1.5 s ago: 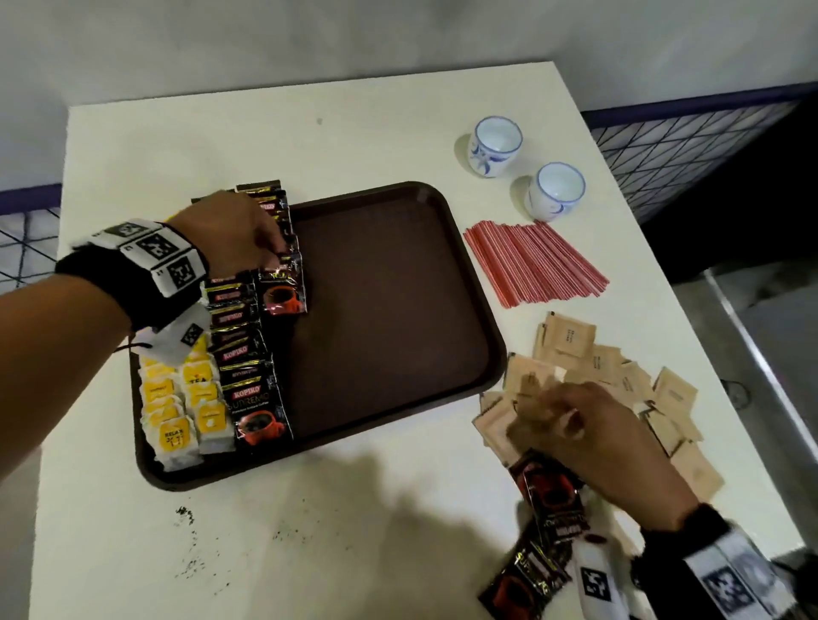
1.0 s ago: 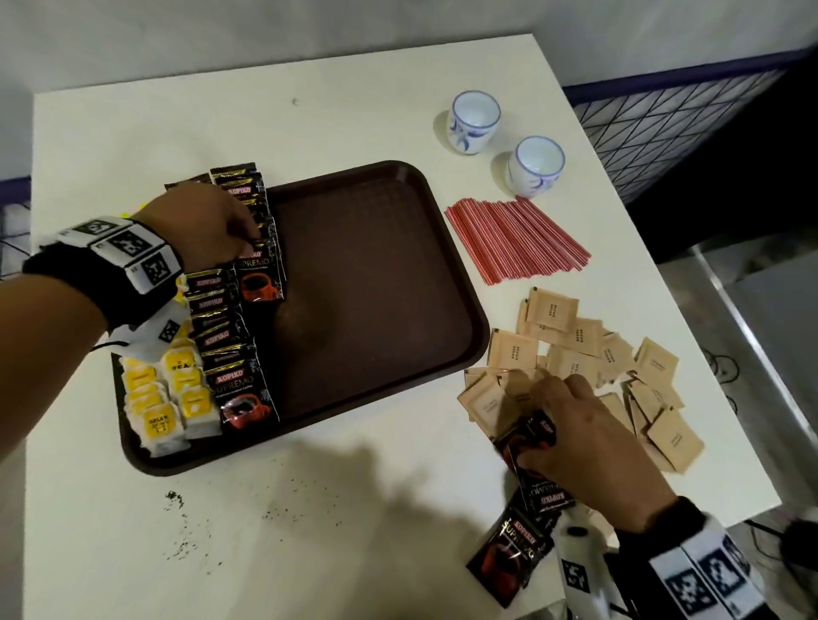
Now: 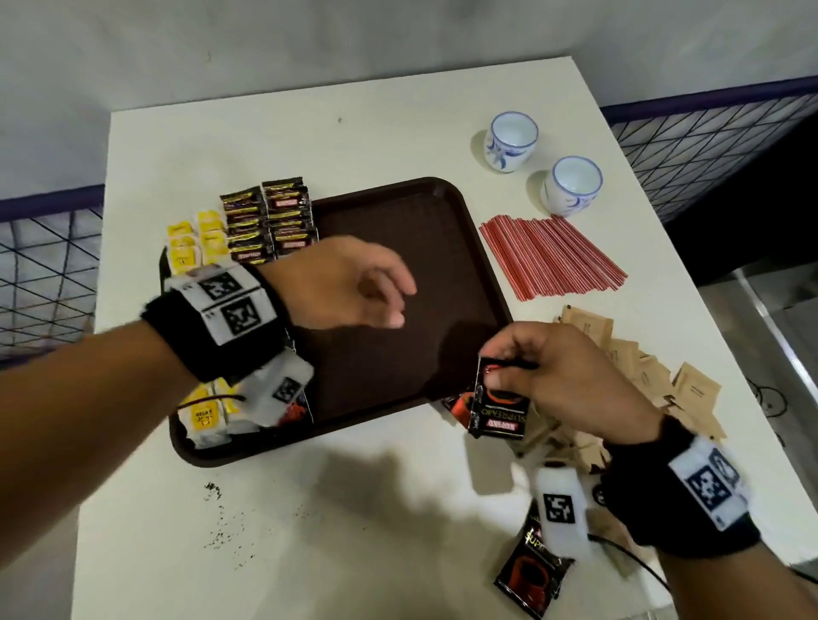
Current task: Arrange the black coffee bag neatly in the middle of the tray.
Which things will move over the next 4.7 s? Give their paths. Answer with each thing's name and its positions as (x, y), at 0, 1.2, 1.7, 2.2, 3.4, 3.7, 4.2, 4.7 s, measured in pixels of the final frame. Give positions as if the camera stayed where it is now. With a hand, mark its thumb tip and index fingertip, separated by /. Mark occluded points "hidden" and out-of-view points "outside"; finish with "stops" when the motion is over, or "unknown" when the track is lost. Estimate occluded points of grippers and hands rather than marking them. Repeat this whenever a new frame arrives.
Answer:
black coffee sachet: (501, 398) (310, 283) (348, 288) (371, 303) (370, 312) (371, 307) (365, 303) (319, 297)
black coffee sachet: (461, 409) (431, 361) (415, 308) (411, 289) (408, 288) (411, 283) (409, 288) (419, 305)
left hand: (401, 326)/(411, 298) (298, 269)/(315, 253) (336, 306)/(340, 290) (361, 278)/(366, 265) (361, 280)/(372, 279) (364, 274)/(367, 285) (369, 291)/(371, 261) (307, 273)/(316, 276)
right hand: (487, 381)/(483, 366) (444, 344)/(443, 339) (447, 298)/(409, 299) (394, 271)/(385, 266) (385, 284)/(378, 274) (389, 280)/(380, 270) (387, 274)/(376, 266) (428, 291)/(409, 272)

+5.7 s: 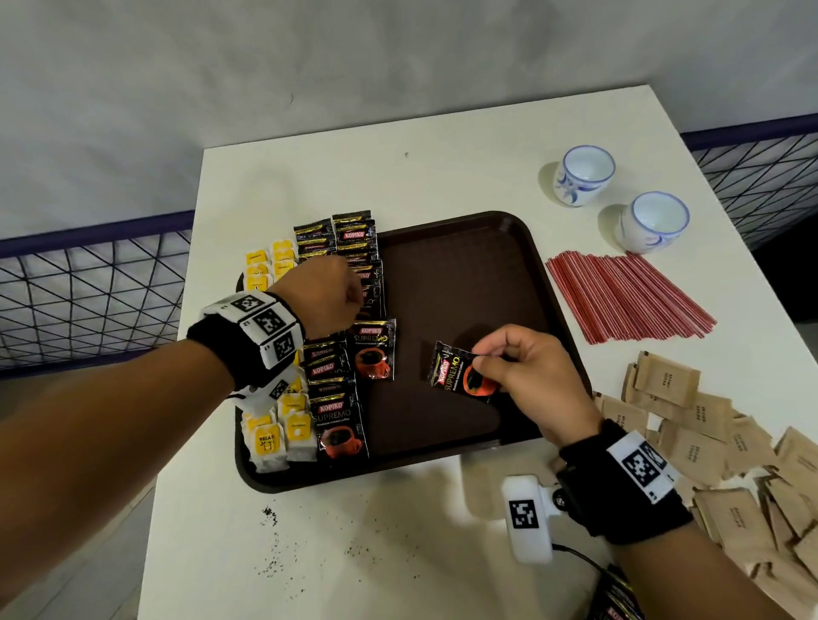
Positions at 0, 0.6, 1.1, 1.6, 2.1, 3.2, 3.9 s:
black coffee sachet: (464, 372) (423, 355) (377, 359) (367, 355) (372, 355) (367, 355) (367, 344)
left hand: (352, 300)/(361, 308) (417, 339)/(421, 327) (378, 337)/(386, 331) (361, 321)/(376, 322) (365, 323)/(375, 322) (360, 293)/(391, 276) (361, 277)/(384, 253)
right hand: (476, 361)/(474, 355) (446, 364)/(450, 359) (406, 337)/(401, 348) (392, 321)/(387, 326) (393, 318)/(383, 322) (382, 334)/(378, 315) (384, 314)/(385, 297)

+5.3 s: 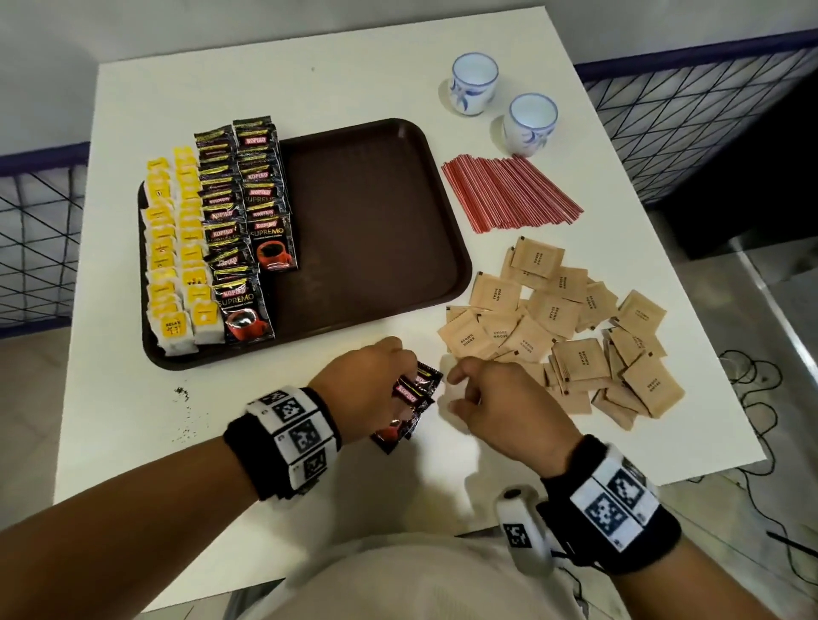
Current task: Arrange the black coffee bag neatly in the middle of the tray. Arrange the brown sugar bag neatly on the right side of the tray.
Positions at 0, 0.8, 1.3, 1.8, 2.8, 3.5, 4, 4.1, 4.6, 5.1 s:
brown plastic tray: (304, 243) (304, 243) (304, 243) (304, 243) (304, 243) (293, 245) (263, 320) (258, 327) (257, 354) (274, 370)
black coffee sachet: (400, 414) (285, 254) (285, 253) (275, 247) (276, 253) hidden hidden hidden hidden hidden
black coffee sachet: (423, 382) (384, 335) (327, 286) (293, 289) (284, 292) (262, 430) stops
left hand: (410, 412)/(412, 380) (282, 229)/(308, 231) (281, 233)/(284, 222) (269, 222)/(284, 223) (263, 225)/(281, 228) (277, 342)/(282, 344) (257, 441)/(292, 425) (251, 449)/(291, 434) (240, 481)/(285, 466) (264, 530)/(319, 448)
right hand: (447, 402)/(444, 382) (397, 323)/(396, 318) (341, 272)/(337, 264) (302, 274)/(308, 265) (305, 269)/(308, 262) (376, 318)/(366, 319) (367, 385)/(355, 384) (390, 374)/(380, 368) (474, 359)/(458, 306) (459, 351)/(460, 304)

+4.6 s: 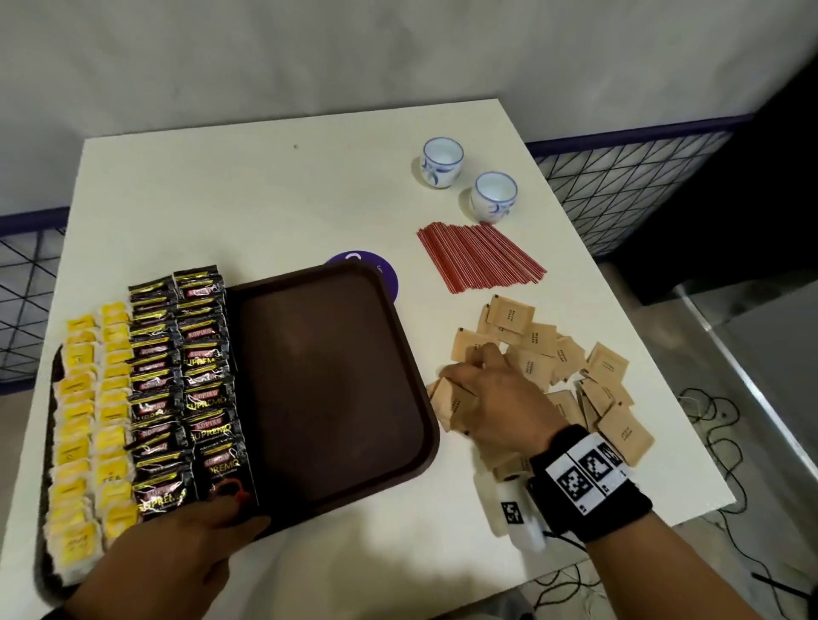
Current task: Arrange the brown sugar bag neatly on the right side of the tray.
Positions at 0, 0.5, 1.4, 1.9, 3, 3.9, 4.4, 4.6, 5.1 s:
brown plastic tray: (238, 422) (254, 439) (265, 430) stops
brown sugar packet: (452, 403) (452, 381) (359, 328) (256, 291) (255, 298) (246, 309) hidden hidden hidden
brown sugar packet: hidden hidden (359, 359) (348, 342) (298, 328) (272, 318) (263, 320) stops
left hand: (219, 569)/(268, 547) outside/(305, 522) (345, 335)/(339, 318) (248, 275)/(260, 273) (256, 279)/(271, 273) (269, 289)/(275, 290) (261, 290)/(268, 296) (257, 293)/(268, 297) (267, 285)/(269, 291)
right hand: (458, 417)/(440, 365) (444, 410)/(442, 363) (365, 348)/(358, 322) (358, 344)/(343, 334) (319, 332)/(315, 325) (295, 323)/(294, 317) (282, 331)/(285, 321) (283, 330)/(279, 324) (378, 294)/(380, 289)

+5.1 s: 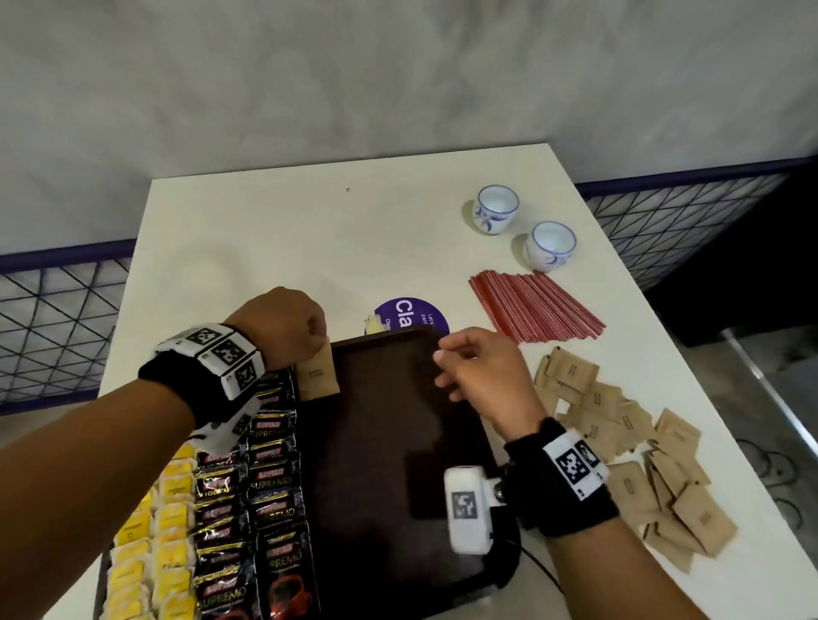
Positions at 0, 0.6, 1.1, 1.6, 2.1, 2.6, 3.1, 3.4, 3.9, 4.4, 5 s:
brown sugar packet: (316, 372) hidden hidden hidden hidden (319, 391) hidden hidden hidden hidden hidden
brown sugar packet: (571, 369) (567, 368) (529, 370) (404, 393) (320, 387) (352, 366) (369, 373) (341, 388) (326, 380) (316, 392) (315, 385)
brown sugar packet: hidden hidden (546, 386) (496, 399) (449, 411) (412, 410) (380, 398) (372, 385) (402, 385) (393, 399) (377, 408)
left hand: (322, 335)/(323, 341) (435, 364)/(435, 368) (480, 375)/(477, 366) (394, 371)/(401, 366) (310, 365)/(319, 362) (322, 379)/(345, 344) (351, 393)/(380, 360) (351, 368)/(354, 362) (316, 360)/(323, 364) (303, 365)/(317, 367) (307, 358)/(305, 359)
right hand: (438, 353)/(440, 347) (564, 375)/(568, 359) (543, 375)/(537, 358) (474, 374)/(465, 364) (450, 409)/(435, 403) (416, 408)/(411, 377) (384, 370)/(375, 381) (374, 372)/(364, 372) (412, 379)/(403, 361) (407, 388)/(407, 385) (394, 402)/(393, 395)

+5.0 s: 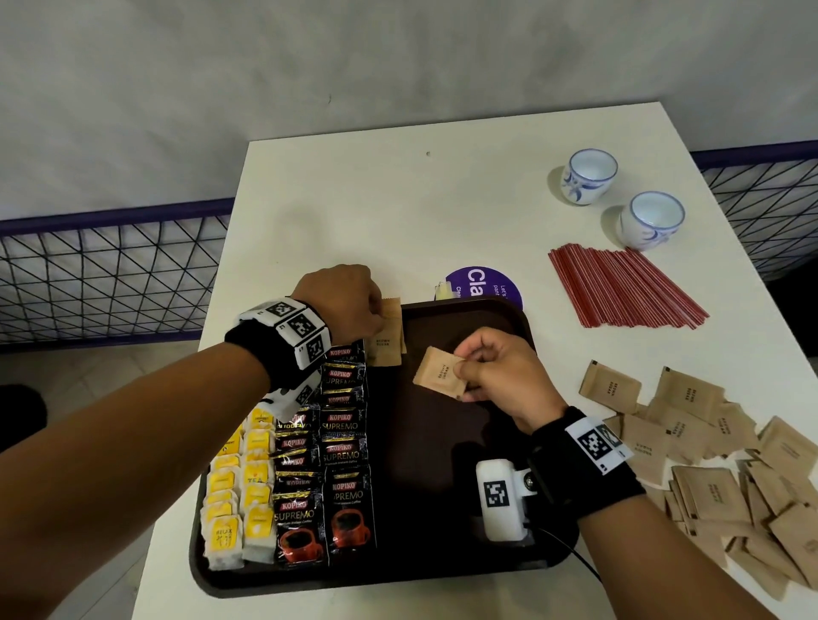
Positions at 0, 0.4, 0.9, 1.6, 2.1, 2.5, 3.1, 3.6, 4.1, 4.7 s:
brown sugar packet: (441, 372) (421, 363) (426, 345) (392, 345) (385, 348) (388, 349) (388, 357) (389, 365) hidden hidden
brown sugar packet: (610, 386) (610, 386) (610, 386) (607, 383) (596, 382) (574, 360) (467, 357) (390, 344) (393, 353) (387, 363)
brown sugar packet: (689, 394) (689, 394) (689, 394) hidden hidden hidden hidden (669, 386) (643, 350) (515, 380)
left hand: (378, 316)/(377, 317) (378, 315)/(372, 320) (419, 335)/(421, 329) (379, 328)/(389, 326) (370, 328)/(377, 333) (381, 325)/(385, 326) (464, 362)/(504, 344) (397, 326)/(410, 323) (390, 333)/(401, 333) (381, 340)/(393, 344)
right hand: (459, 368)/(458, 361) (441, 372)/(445, 363) (442, 357)/(447, 349) (631, 395)/(628, 371) (634, 386)/(617, 377) (598, 369)/(603, 364) (597, 358)/(599, 343) (669, 384)/(677, 377) (645, 348)/(651, 345) (529, 384)/(524, 353)

